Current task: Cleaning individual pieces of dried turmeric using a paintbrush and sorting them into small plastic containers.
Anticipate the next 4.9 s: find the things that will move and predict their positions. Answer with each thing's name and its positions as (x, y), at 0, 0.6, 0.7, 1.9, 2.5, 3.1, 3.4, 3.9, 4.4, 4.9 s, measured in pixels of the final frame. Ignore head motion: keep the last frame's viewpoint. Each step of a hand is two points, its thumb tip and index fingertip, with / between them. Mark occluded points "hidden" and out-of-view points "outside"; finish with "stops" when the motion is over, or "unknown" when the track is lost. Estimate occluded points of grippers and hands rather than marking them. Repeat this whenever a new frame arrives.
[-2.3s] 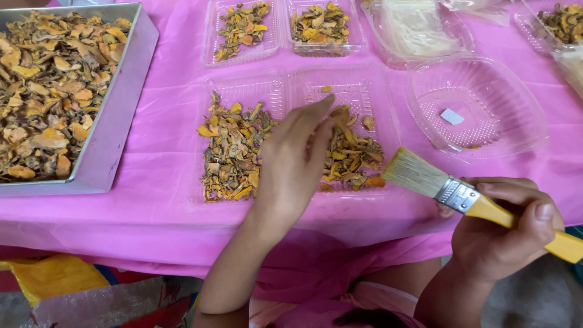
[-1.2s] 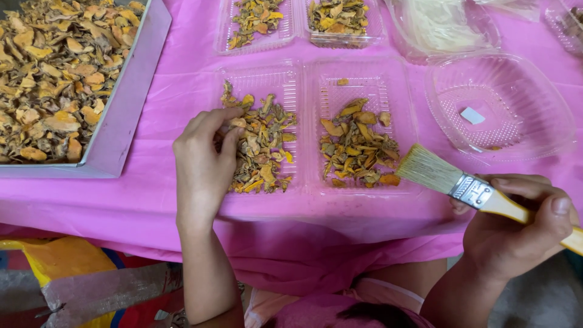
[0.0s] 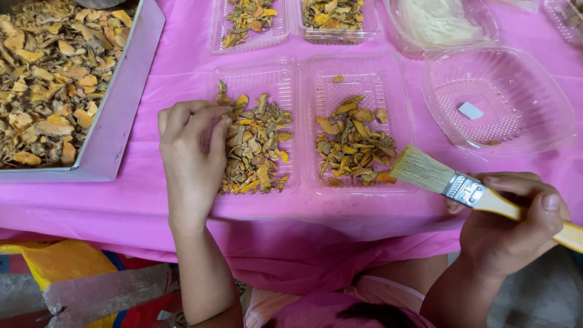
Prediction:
paintbrush with yellow handle: (480, 198) (429, 193) (433, 194) (450, 207) (439, 212) (448, 212) (459, 215) (456, 210) (436, 221) (431, 227)
small orange-brown turmeric slice: hidden (348, 153) (348, 157) (362, 164) (353, 162) (363, 160) stops
left hand: (222, 119)/(230, 108) (340, 159)/(351, 144) (341, 164)/(352, 148) (355, 172)/(363, 155) (347, 159)/(360, 146) (358, 174)/(366, 147) (360, 177)/(367, 149) (361, 182)/(368, 153) (356, 178)/(364, 157) (354, 175)/(366, 154)
right hand: (546, 198)/(492, 189) (471, 190)/(440, 181) (476, 192)/(442, 183) (515, 215)/(458, 201) (500, 212)/(446, 200) (515, 215)/(455, 203) (533, 217)/(466, 208) (525, 209)/(466, 202) (496, 217)/(445, 207) (487, 224)/(441, 212)

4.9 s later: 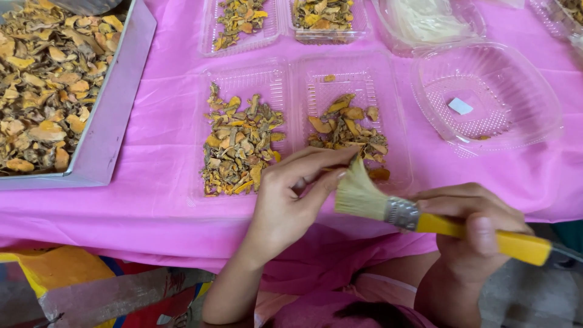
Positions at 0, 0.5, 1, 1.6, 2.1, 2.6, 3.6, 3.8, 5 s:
paintbrush with yellow handle: (421, 221) (450, 210) (446, 207) (446, 210) (414, 202) (398, 194) (426, 208) (408, 218) (446, 219)
small orange-brown turmeric slice: (354, 160) (353, 113) hidden hidden hidden hidden hidden hidden hidden
small yellow turmeric slice: hidden hidden hidden (202, 138) (269, 147) (250, 136) (337, 167) (335, 163) (341, 179)
long curved orange turmeric slice: hidden hidden hidden hidden (293, 161) (256, 143) (257, 136) stops
left hand: (342, 172)/(353, 151) (342, 125)/(352, 106) (207, 145)/(216, 120) (195, 143)/(201, 128) (270, 149)/(275, 134) (234, 139)/(250, 119) (330, 179)/(334, 156) (327, 175)/(333, 153) (334, 191)/(335, 167)
right hand: (474, 217)/(430, 207) (507, 204)/(458, 196) (497, 198)/(453, 195) (498, 202)/(453, 197) (457, 198)/(422, 188) (437, 183)/(406, 179) (476, 206)/(431, 196) (459, 209)/(414, 202) (519, 223)/(458, 209)

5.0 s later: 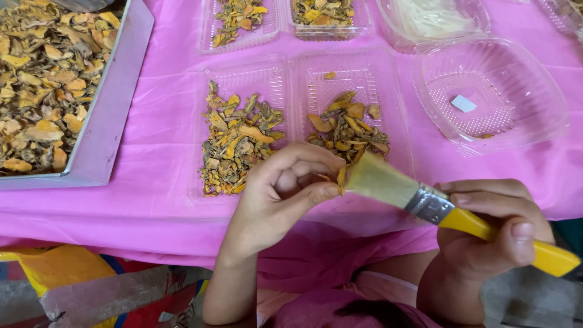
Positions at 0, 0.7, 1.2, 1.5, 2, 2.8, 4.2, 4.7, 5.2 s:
paintbrush with yellow handle: (449, 217) (434, 211) (415, 216) (421, 214) (412, 219) (458, 223) (487, 201) (449, 206) (422, 204)
small yellow turmeric slice: (343, 177) (344, 160) (349, 156) (343, 158) (343, 155) (345, 159) hidden hidden hidden
long curved orange turmeric slice: (256, 134) (256, 134) (256, 134) (256, 134) (256, 134) (256, 134) (256, 134) (269, 119) (333, 166)
left hand: (335, 189)/(336, 164) (336, 161)/(335, 148) (339, 165)/(344, 155) (336, 166)/(336, 157) (333, 162)/(336, 154) (340, 167)/(332, 148) (252, 136)/(248, 117) (250, 125)/(245, 113) (342, 181)/(339, 150)
right hand: (524, 221)/(461, 207) (500, 212)/(441, 199) (480, 208)/(426, 198) (482, 210)/(426, 201) (468, 220)/(421, 207) (537, 224)/(465, 215) (564, 215)/(499, 196) (519, 210)/(459, 196) (483, 204)/(430, 192)

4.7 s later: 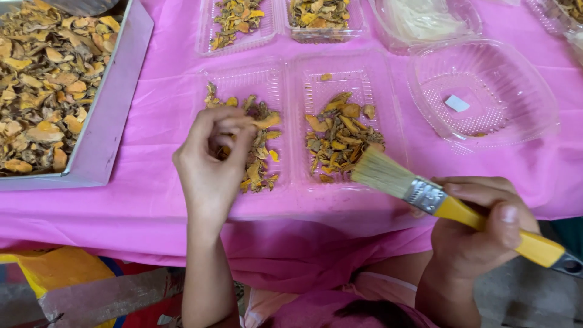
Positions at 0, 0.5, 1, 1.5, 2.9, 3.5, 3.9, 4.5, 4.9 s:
paintbrush with yellow handle: (443, 205) (415, 204) (438, 217) (421, 230) (415, 239) (440, 224) (444, 223) (434, 228) (412, 242)
long curved orange turmeric slice: (265, 121) (328, 166) (337, 183) (332, 180) (331, 181) (346, 168) (342, 177) (342, 179) (338, 169)
left hand: (247, 128)/(242, 116) (337, 181)/(334, 151) (338, 185)/(338, 162) (332, 181)/(332, 164) (327, 170)/(331, 157) (338, 179)/(346, 159) (338, 185)/(341, 162) (334, 179)/(339, 158) (331, 175)/(335, 155)
right hand: (510, 208)/(453, 196) (474, 203)/(423, 192) (511, 232)/(449, 208) (509, 246)/(429, 217) (499, 266)/(465, 239) (513, 237)/(452, 214) (523, 239)/(460, 216) (517, 256)/(488, 229) (479, 238)/(418, 228)

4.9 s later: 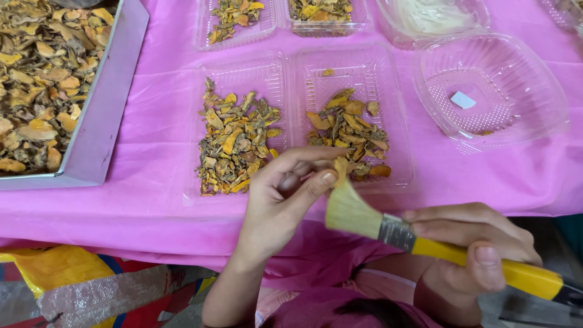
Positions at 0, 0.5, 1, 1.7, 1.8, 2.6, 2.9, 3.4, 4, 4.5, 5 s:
paintbrush with yellow handle: (416, 245) (431, 236) (427, 241) (429, 232) (431, 233) (433, 230) (418, 239) (437, 226) (458, 218) (542, 201) (534, 202)
long curved orange turmeric slice: (341, 170) (346, 173) (347, 155) (349, 130) (349, 130) (349, 130) (349, 130) (349, 130) (349, 130) (349, 130) hidden
narrow orange turmeric piece: (231, 141) (231, 141) (231, 141) (237, 139) (237, 134) (346, 176) (339, 177) (344, 176) (351, 168) (353, 110) (344, 116)
left hand: (333, 177)/(338, 155) (335, 178)/(343, 161) (318, 119)/(322, 105) (230, 151)/(232, 133) (229, 147)/(232, 131) (342, 205)/(338, 173) (333, 205)/(330, 178) (328, 192)/(332, 171) (341, 197)/(341, 170) (339, 130)/(348, 116) (351, 142)/(362, 120)
right hand: (487, 244)/(422, 230) (512, 243)/(450, 237) (485, 234)/(436, 220) (483, 227)/(438, 214) (487, 228)/(440, 215) (499, 227)/(442, 222) (477, 229)/(421, 222) (501, 215)/(447, 216) (552, 231)/(474, 208) outside/(549, 187) outside/(542, 186)

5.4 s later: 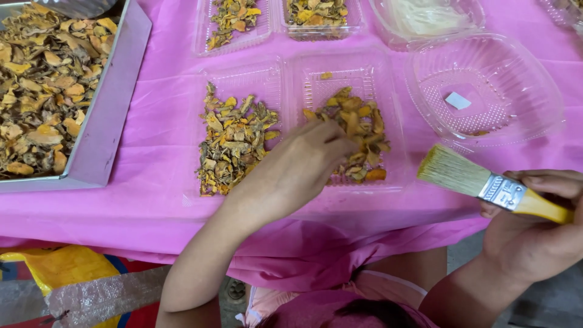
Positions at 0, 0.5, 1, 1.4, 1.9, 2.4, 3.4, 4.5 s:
paintbrush with yellow handle: (523, 200) (520, 205) (520, 207) (519, 206) (508, 203) (416, 224) (474, 226) (503, 212)
tiny dried turmeric bit: hidden hidden hidden hidden (237, 123) (331, 188) hidden hidden
left hand: (334, 158)/(358, 149) (294, 153)/(327, 122) (265, 156)/(316, 124) (241, 133)/(244, 129) (230, 129)/(237, 123) (326, 192)/(326, 184) (253, 142)/(271, 141) (217, 152)/(222, 136)
right hand: outside/(529, 192) outside/(527, 198) outside/(527, 197) outside/(526, 198) (575, 202)/(512, 193) (460, 218)/(422, 209) (550, 228)/(484, 219) (559, 214)/(511, 205)

